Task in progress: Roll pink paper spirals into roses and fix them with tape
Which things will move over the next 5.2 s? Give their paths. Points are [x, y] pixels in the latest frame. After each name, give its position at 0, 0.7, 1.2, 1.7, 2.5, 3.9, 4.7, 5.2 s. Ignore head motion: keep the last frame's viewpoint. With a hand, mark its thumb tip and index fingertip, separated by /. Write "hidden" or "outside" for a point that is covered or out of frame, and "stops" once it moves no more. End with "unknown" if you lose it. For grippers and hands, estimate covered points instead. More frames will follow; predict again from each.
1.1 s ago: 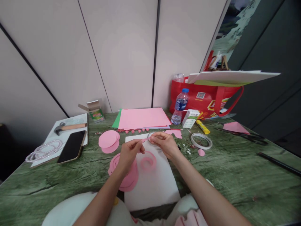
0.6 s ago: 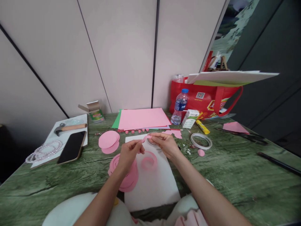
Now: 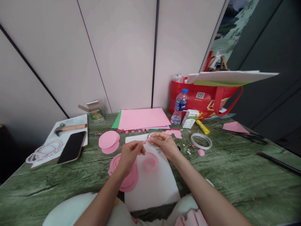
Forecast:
pink paper spiral rolled into a rose: [149, 155] [148, 155] [149, 154] [148, 154] [150, 151] [150, 149] stops

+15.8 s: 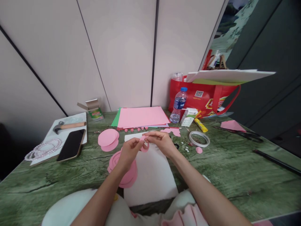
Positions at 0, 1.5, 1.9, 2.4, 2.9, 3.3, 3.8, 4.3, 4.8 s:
left hand: [145, 141]/[147, 146] [146, 142]/[147, 142] [146, 142]/[146, 141] [146, 142]/[147, 143] [146, 142]/[147, 142] [145, 141]/[148, 147] [146, 144]/[147, 149] [141, 139]/[142, 140] [141, 139]/[141, 137]
right hand: [148, 139]/[146, 135] [148, 140]/[146, 135] [148, 139]/[147, 135] [147, 141]/[147, 137] [147, 141]/[146, 137] [147, 144]/[148, 138] [143, 150]/[147, 142] [141, 150]/[142, 142] [144, 145]/[144, 140]

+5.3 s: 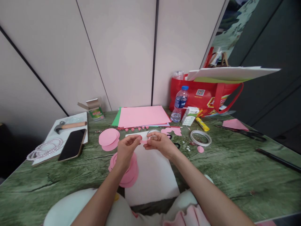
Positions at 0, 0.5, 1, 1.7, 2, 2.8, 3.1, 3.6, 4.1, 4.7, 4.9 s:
left hand: [142, 138]/[141, 137] [147, 144]/[144, 137] [147, 145]/[146, 145] [142, 140]/[141, 141] [142, 140]/[141, 140] [140, 139]/[140, 137] [141, 138]/[141, 136] [142, 138]/[141, 136] [144, 139]/[143, 136] [146, 141]/[145, 137] [146, 141]/[146, 137]
right hand: [147, 141]/[148, 137] [149, 138]/[151, 133] [146, 141]/[148, 135] [142, 144]/[142, 145] [142, 144]/[140, 146] [143, 140]/[144, 140] [144, 139]/[143, 140] [144, 141]/[142, 142] [144, 141]/[142, 140] [145, 139]/[144, 141] [145, 140]/[145, 141]

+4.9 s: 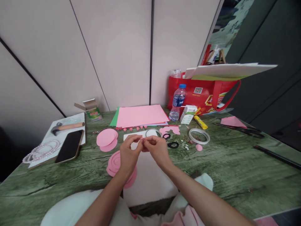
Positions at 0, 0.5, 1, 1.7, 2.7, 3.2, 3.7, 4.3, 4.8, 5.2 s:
thin white tape roll: [152, 134] [152, 134] [152, 134] [152, 134] [152, 134] [152, 134] [152, 134] [152, 136] [144, 139] [142, 141]
right hand: [142, 140]/[142, 141] [142, 140]/[142, 143] [143, 142]/[143, 145] [142, 141]/[142, 143] [143, 141]/[143, 143] [142, 142]/[142, 144] [143, 143]/[142, 146] [159, 136]/[156, 136] [152, 143]/[149, 144] [148, 142]/[146, 143]

